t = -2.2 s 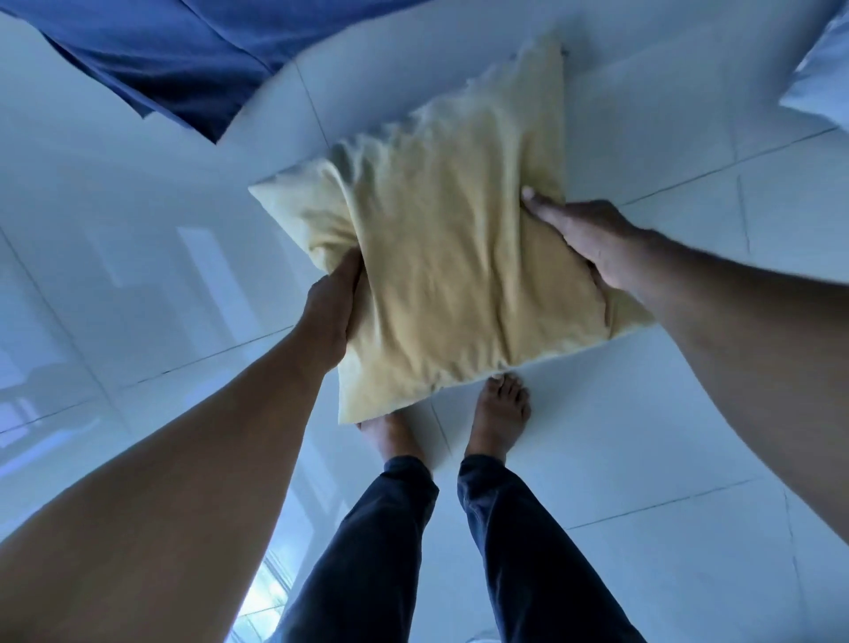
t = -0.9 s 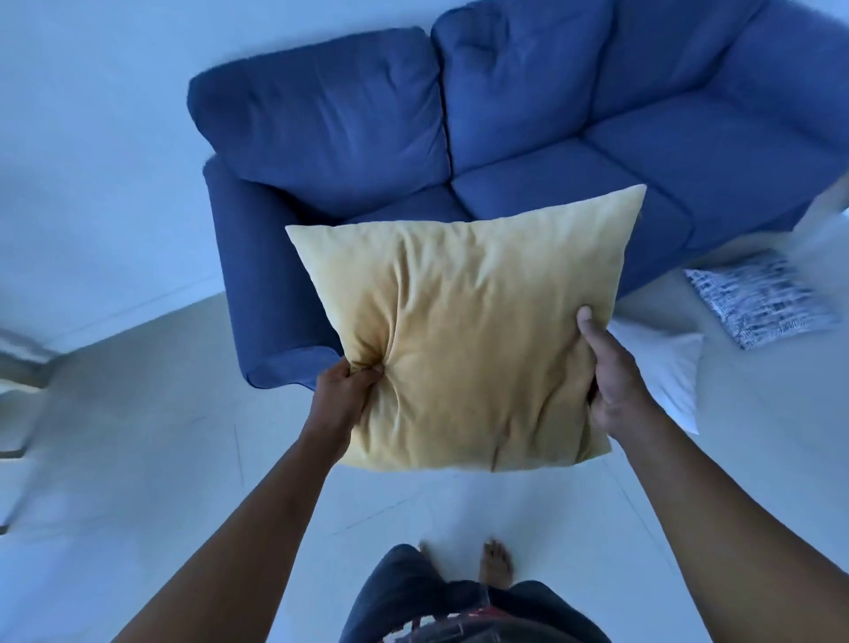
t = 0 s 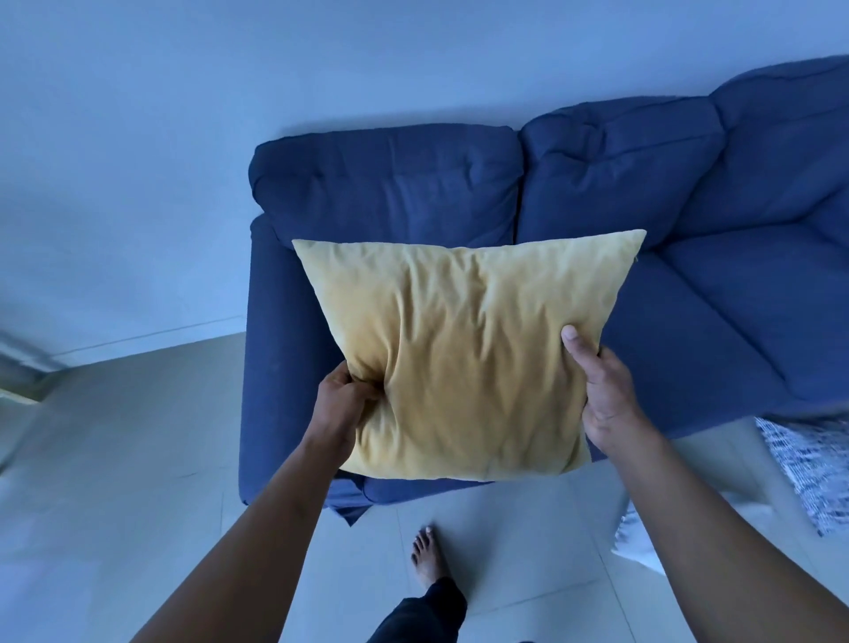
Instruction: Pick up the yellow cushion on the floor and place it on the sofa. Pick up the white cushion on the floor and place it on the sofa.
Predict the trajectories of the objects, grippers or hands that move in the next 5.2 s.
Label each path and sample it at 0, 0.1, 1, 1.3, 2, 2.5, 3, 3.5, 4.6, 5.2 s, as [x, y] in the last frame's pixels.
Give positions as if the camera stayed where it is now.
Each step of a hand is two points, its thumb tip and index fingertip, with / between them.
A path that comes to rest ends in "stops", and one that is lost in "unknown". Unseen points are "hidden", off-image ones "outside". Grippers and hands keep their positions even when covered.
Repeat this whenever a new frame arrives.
yellow cushion: [470, 358] [465, 344] [432, 287] [425, 290] [424, 282] [420, 278] [414, 287] stops
left hand: [372, 405]/[385, 374] [368, 381]/[378, 349] [379, 274]/[375, 259] [379, 275]/[370, 269] [340, 215]/[338, 216] [326, 207]/[322, 222] [491, 245]/[484, 245] [756, 356]/[741, 326] outside/[843, 441] [725, 479]/[694, 465]
right hand: [567, 330]/[558, 329] [547, 302]/[543, 307] [483, 242]/[489, 241] [468, 251]/[479, 253] [488, 190]/[498, 194] [496, 184]/[505, 190] [583, 260]/[601, 259] [831, 436]/outside outside [793, 526]/[819, 538]

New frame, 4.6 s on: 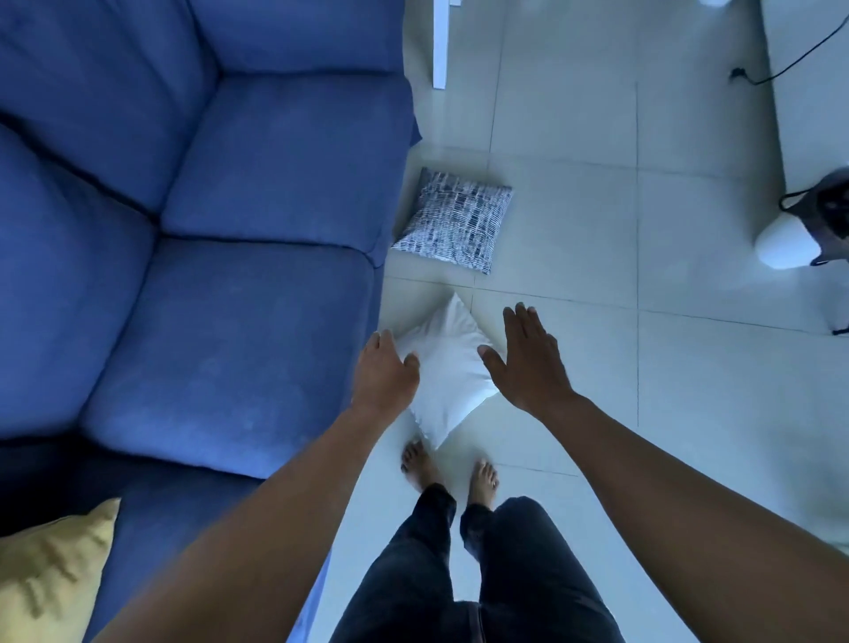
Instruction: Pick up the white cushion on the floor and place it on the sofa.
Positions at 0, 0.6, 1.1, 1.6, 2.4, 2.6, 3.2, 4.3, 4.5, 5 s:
white cushion: [448, 369] [448, 369] [446, 367] [465, 349] [437, 285] [405, 275] [238, 267] [143, 328] stops
left hand: [408, 352]/[382, 332] [409, 350]/[391, 358] [411, 357]/[410, 366] [429, 341]/[422, 343] [360, 297]/[357, 302] [314, 299]/[312, 299] [41, 328]/[25, 317] outside outside outside
right hand: [486, 344]/[513, 309] [459, 330]/[476, 312] [459, 330]/[478, 330] [493, 306]/[499, 316] [509, 227]/[515, 229] [478, 217]/[488, 193] [164, 134]/[189, 133] [13, 200]/[23, 206] outside outside/[35, 183]

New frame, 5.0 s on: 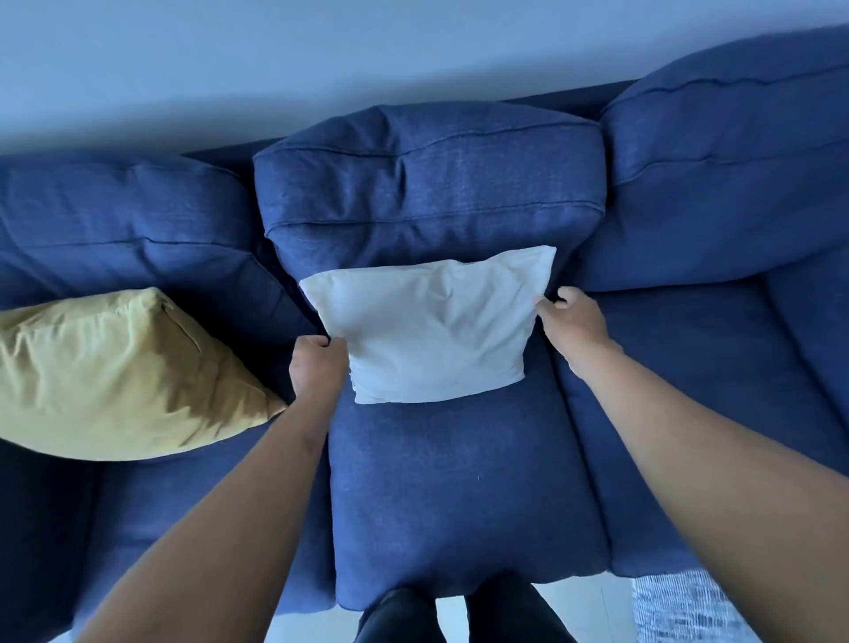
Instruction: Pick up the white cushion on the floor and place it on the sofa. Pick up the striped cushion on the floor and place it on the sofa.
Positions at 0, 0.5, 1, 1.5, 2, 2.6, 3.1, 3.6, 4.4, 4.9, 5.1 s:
white cushion: [435, 329] [434, 312] stops
striped cushion: [687, 609] [687, 609] [687, 609] [687, 609] [687, 609] [687, 609] [694, 576] [745, 623] outside outside outside
left hand: [337, 347]/[333, 359] [453, 396]/[447, 375] [771, 632]/[762, 552] outside outside [829, 608]/[804, 577] [737, 536]/[713, 518] [775, 582]/[757, 572] outside outside outside
right hand: [536, 294]/[553, 294] [613, 413]/[643, 398] outside outside outside outside [769, 618]/[759, 641] outside outside outside outside

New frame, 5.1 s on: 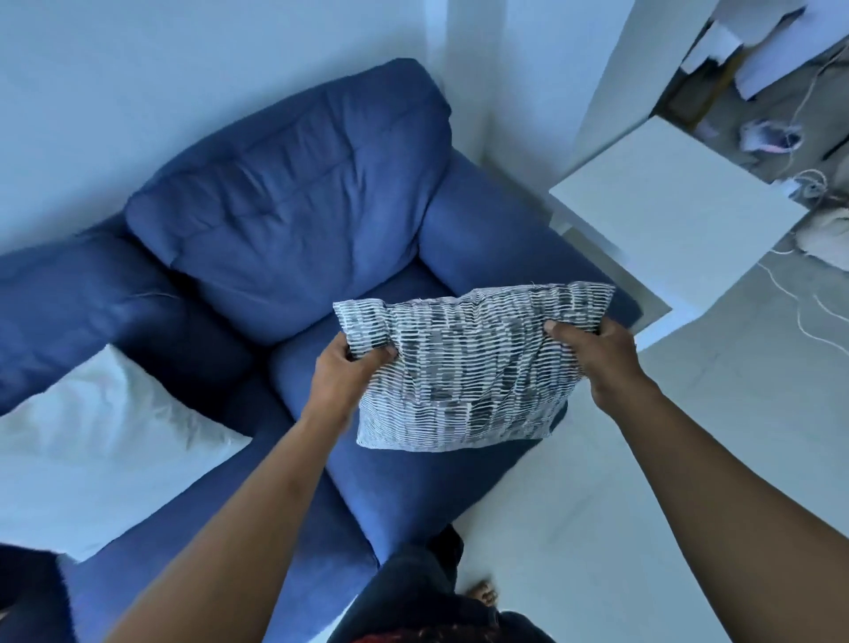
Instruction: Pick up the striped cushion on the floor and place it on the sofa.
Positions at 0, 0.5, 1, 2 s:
striped cushion: [467, 367] [368, 293] [355, 270] [344, 260]
left hand: [390, 352]/[379, 337] [284, 306]/[279, 300] [281, 278]/[276, 273] [260, 267]/[260, 277]
right hand: [543, 317]/[553, 308] [425, 234]/[431, 222] [393, 211]/[395, 201] [377, 190]/[392, 195]

